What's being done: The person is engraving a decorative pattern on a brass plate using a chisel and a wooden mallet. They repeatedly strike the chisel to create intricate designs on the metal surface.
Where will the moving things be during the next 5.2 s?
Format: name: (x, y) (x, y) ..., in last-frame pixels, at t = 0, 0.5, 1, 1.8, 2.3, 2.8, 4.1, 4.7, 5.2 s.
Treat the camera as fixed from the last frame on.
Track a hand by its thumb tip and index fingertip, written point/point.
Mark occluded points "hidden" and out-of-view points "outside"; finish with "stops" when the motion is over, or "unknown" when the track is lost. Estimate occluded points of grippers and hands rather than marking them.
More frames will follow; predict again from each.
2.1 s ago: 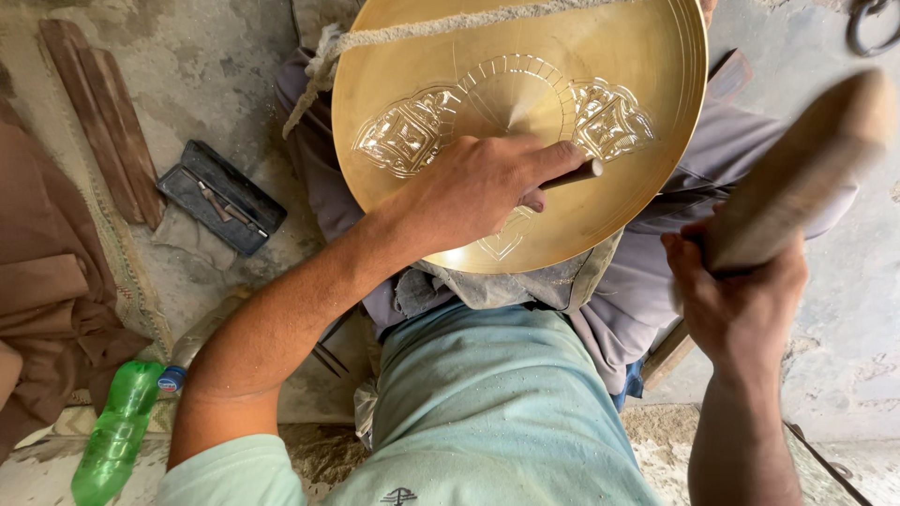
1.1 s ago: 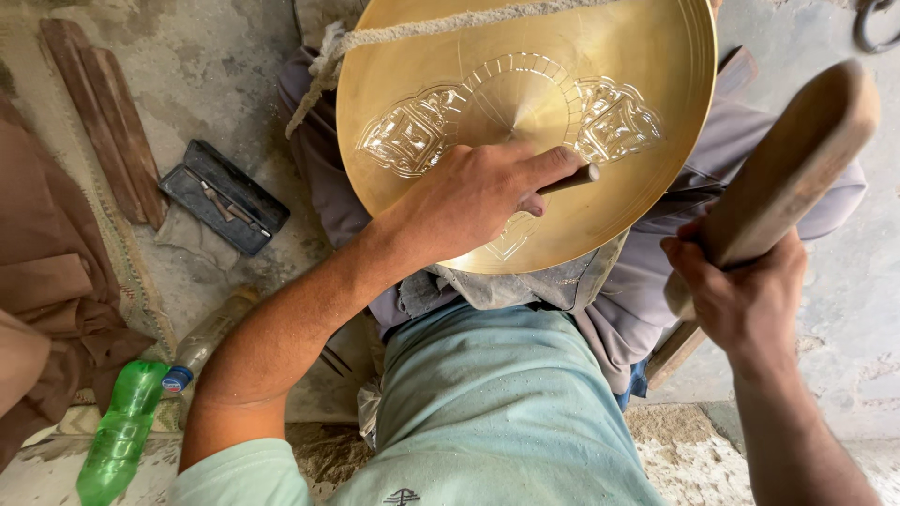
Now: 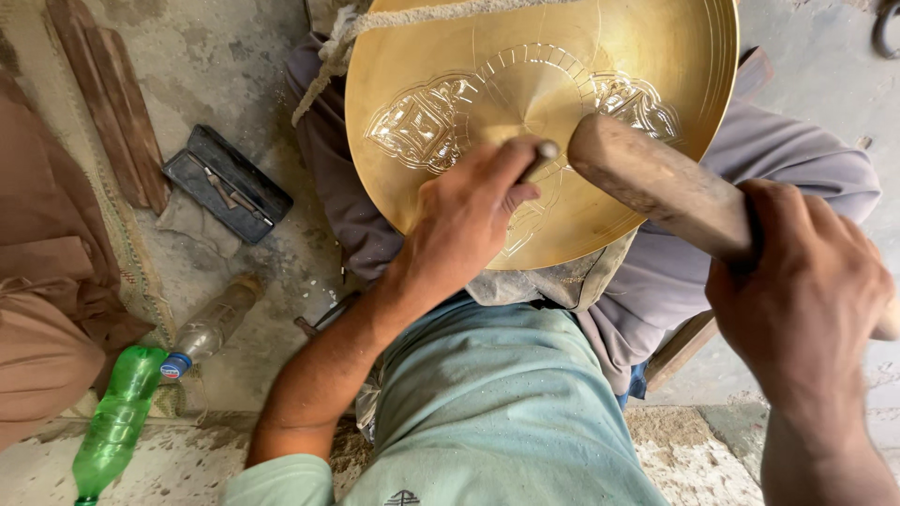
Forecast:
metal engraving chisel: (532, 169) (494, 178) (505, 183) (562, 171) (563, 162) (538, 164) hidden hidden outside
wooden mallet stick: (717, 222) (718, 164) (698, 168) (764, 204) (878, 144) (761, 152) (768, 418) (793, 434) (798, 382)
left hand: (540, 185)/(532, 145) (524, 189)/(497, 167) (527, 191)/(500, 182) (559, 185)/(567, 151) (554, 184)/(575, 137) (547, 190)/(540, 145) outside unknown
right hand: (731, 232)/(746, 194) (755, 220)/(791, 109) (768, 203)/(742, 106) (795, 231)/(807, 173) (774, 223)/(841, 169) (768, 189)/(811, 118) (718, 409)/(741, 396) (743, 428)/(764, 412) (747, 382)/(765, 372)

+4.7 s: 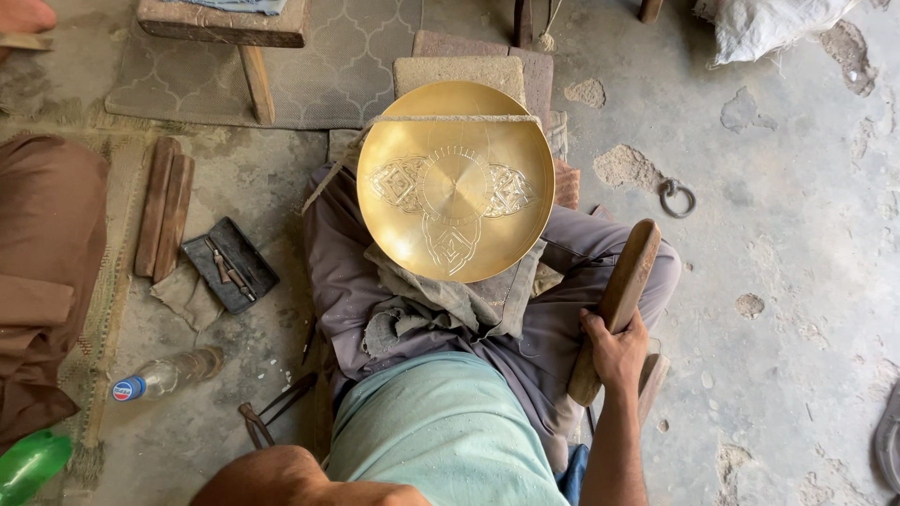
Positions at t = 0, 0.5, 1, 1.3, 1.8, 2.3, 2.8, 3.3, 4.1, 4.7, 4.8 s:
metal engraving chisel: hidden (508, 403) (435, 218) (456, 166) (485, 174) (470, 170) (442, 178) (460, 181) (488, 186) (452, 174) (450, 177)
wooden mallet stick: (616, 309) (619, 295) (614, 262) (603, 246) (605, 200) (554, 166) (510, 135) (505, 133) (572, 192) (592, 204) (584, 194)
right hand: (587, 308)/(601, 306) (591, 299)/(604, 299) (587, 269)/(599, 271) (578, 253)/(590, 255) (592, 223)/(613, 194) (568, 170)/(562, 142) (542, 139)/(514, 115) (540, 134)/(514, 107) (583, 201)/(578, 179) (592, 224)/(599, 204) (589, 214)/(594, 194)

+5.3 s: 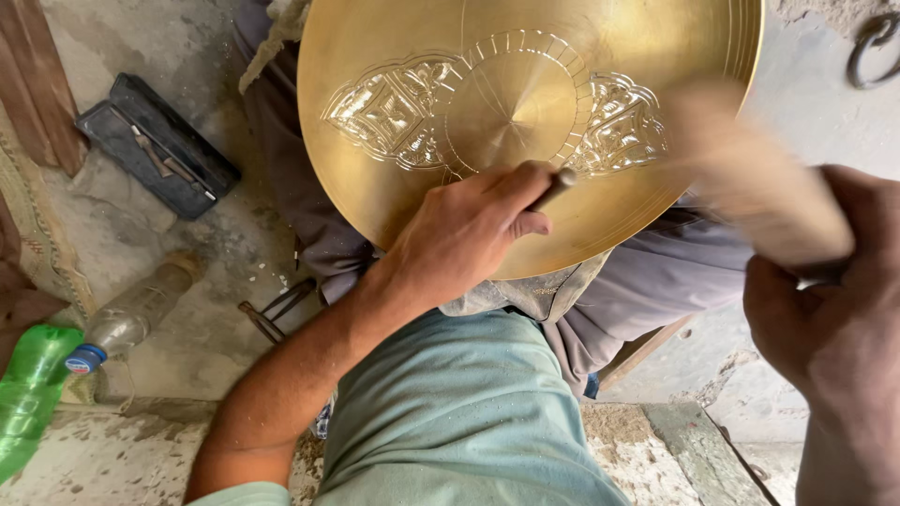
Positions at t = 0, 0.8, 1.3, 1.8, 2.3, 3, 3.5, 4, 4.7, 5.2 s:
metal engraving chisel: (543, 195) (567, 216) (479, 188) (471, 192) (463, 197) (546, 181) (573, 202) (568, 198) (450, 178) (456, 196)
wooden mallet stick: (785, 208) (763, 258) (782, 220) (690, 175) (674, 134) (771, 223) (795, 247) (733, 251) (779, 213) (685, 140)
left hand: (550, 223)/(548, 183) (550, 232)/(573, 198) (510, 210)/(478, 179) (500, 215)/(464, 213) (497, 209)/(463, 199) (550, 218)/(539, 176) (550, 229)/(572, 193) (533, 217)/(556, 193) (486, 198)/(452, 172) (487, 206)/(454, 190)
right hand: (776, 247)/(796, 183) (739, 289)/(778, 254) (806, 255)/(848, 197) (819, 131)/(751, 89) (766, 156)/(734, 97) (786, 261)/(806, 201) (731, 301)/(771, 262) (714, 298)/(764, 260) (742, 253)/(800, 199) (760, 102)/(732, 53)

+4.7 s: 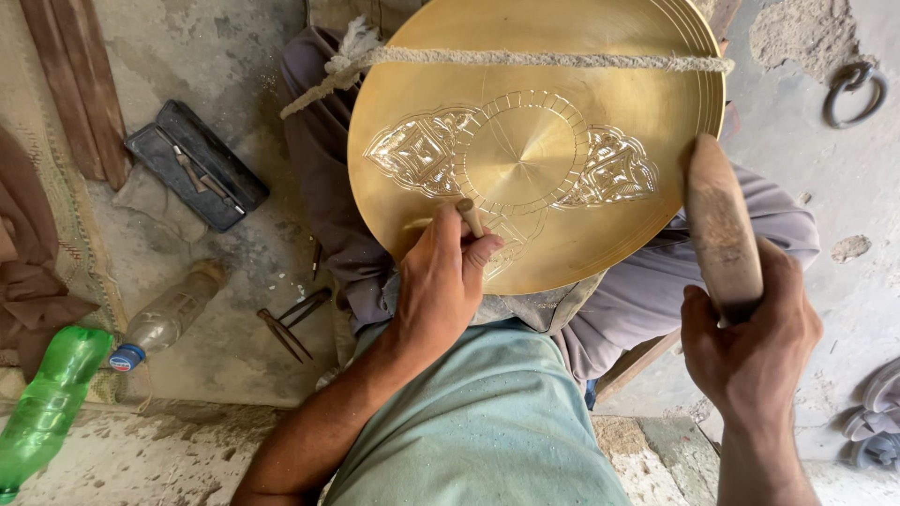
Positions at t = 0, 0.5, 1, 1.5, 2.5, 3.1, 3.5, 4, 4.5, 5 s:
metal engraving chisel: (474, 222) (477, 235) (474, 230) (514, 220) (455, 212) (455, 236) (509, 227) (563, 271) (534, 237) (500, 228)
wooden mallet stick: (728, 256) (646, 212) (650, 202) (696, 238) (717, 288) (644, 216) (698, 227) (642, 324) (684, 297) (662, 257)
left hand: (502, 238)/(475, 217) (502, 244)/(476, 230) (499, 241)/(469, 234) (525, 243)/(508, 218) (485, 228)/(456, 205) (485, 248)/(457, 239) (513, 250)/(514, 215) (529, 272)/(562, 262) (524, 260)/(529, 223) (503, 248)/(502, 215)
right hand: (702, 286)/(743, 246) (696, 189)/(673, 162) (693, 182)/(671, 164) (721, 235)/(720, 198) (700, 326)/(747, 276) (669, 256)/(675, 191) (715, 273)/(706, 203) (639, 350)/(672, 310) (670, 329)/(713, 292) (679, 261)/(685, 218)

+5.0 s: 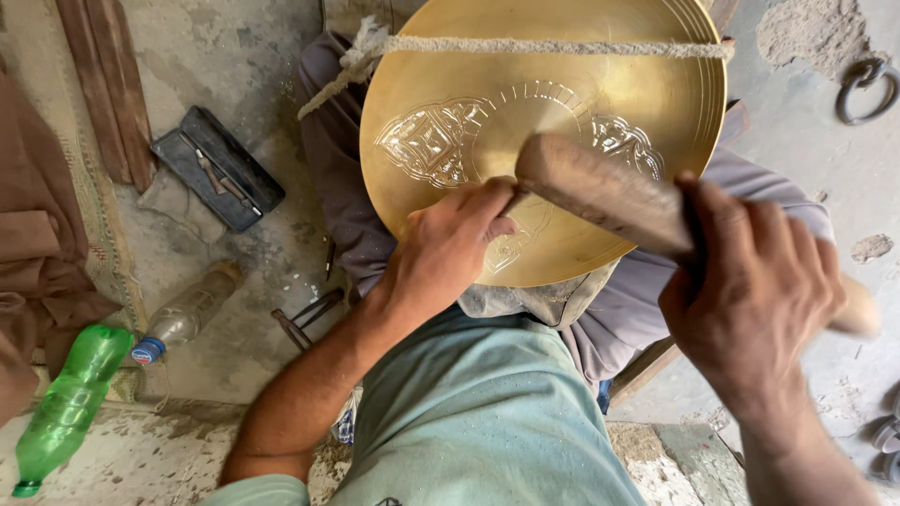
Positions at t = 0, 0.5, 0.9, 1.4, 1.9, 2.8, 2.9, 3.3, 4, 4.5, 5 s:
metal engraving chisel: (510, 201) (472, 189) (525, 201) (472, 203) (463, 207) (524, 202) (536, 202) (555, 215) (473, 207) (465, 210) (544, 202)
wooden mallet stick: (672, 225) (660, 239) (769, 232) (628, 176) (595, 151) (704, 195) (711, 221) (690, 256) (642, 174) (632, 159) (725, 218)
left hand: (514, 221)/(512, 187) (495, 213)/(477, 183) (517, 226)/(529, 192) (496, 220)/(471, 204) (490, 220)/(464, 214) (525, 223)/(520, 194) (526, 222)/(531, 199) (533, 227)/(554, 204) (495, 218)/(468, 207) (492, 219)/(462, 205) (544, 229)/(541, 194)
right hand: (690, 228)/(694, 184) (696, 253)/(682, 195) (709, 265)/(760, 218) (680, 172)/(663, 134) (661, 171)/(622, 120) (724, 225)/(741, 159) (729, 249)/(742, 189) (702, 283)/(719, 240) (674, 163)/(656, 138) (645, 125)/(614, 104) (718, 262)/(759, 205)

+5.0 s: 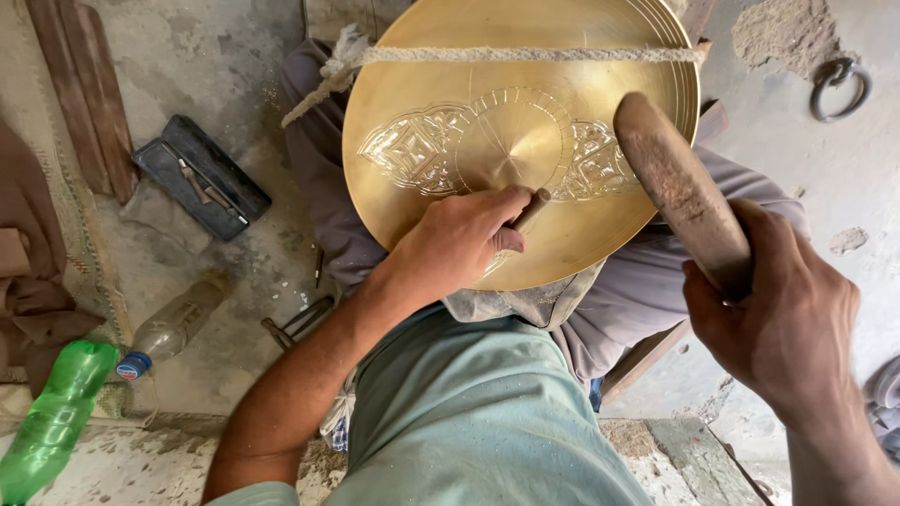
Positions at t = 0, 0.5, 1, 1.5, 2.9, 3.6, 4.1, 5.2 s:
metal engraving chisel: (527, 212) (544, 219) (550, 223) (541, 229) (517, 210) (540, 222) (545, 224) (466, 217)
wooden mallet stick: (703, 225) (708, 248) (673, 264) (656, 280) (730, 213) (687, 258) (676, 268) (706, 220)
left hand: (528, 239)/(524, 204) (537, 245)/(539, 217) (540, 247)/(547, 219) (526, 246)/(540, 219) (517, 234)/(515, 194) (527, 242)/(544, 213) (529, 245)/(550, 212) (500, 224)/(480, 217)
right hand: (698, 268)/(735, 212) (693, 281)/(740, 250) (680, 290)/(717, 258) (667, 293)/(691, 256) (679, 269)/(743, 243) (688, 280)/(713, 246) (675, 290)/(699, 256) (711, 239)/(741, 209)

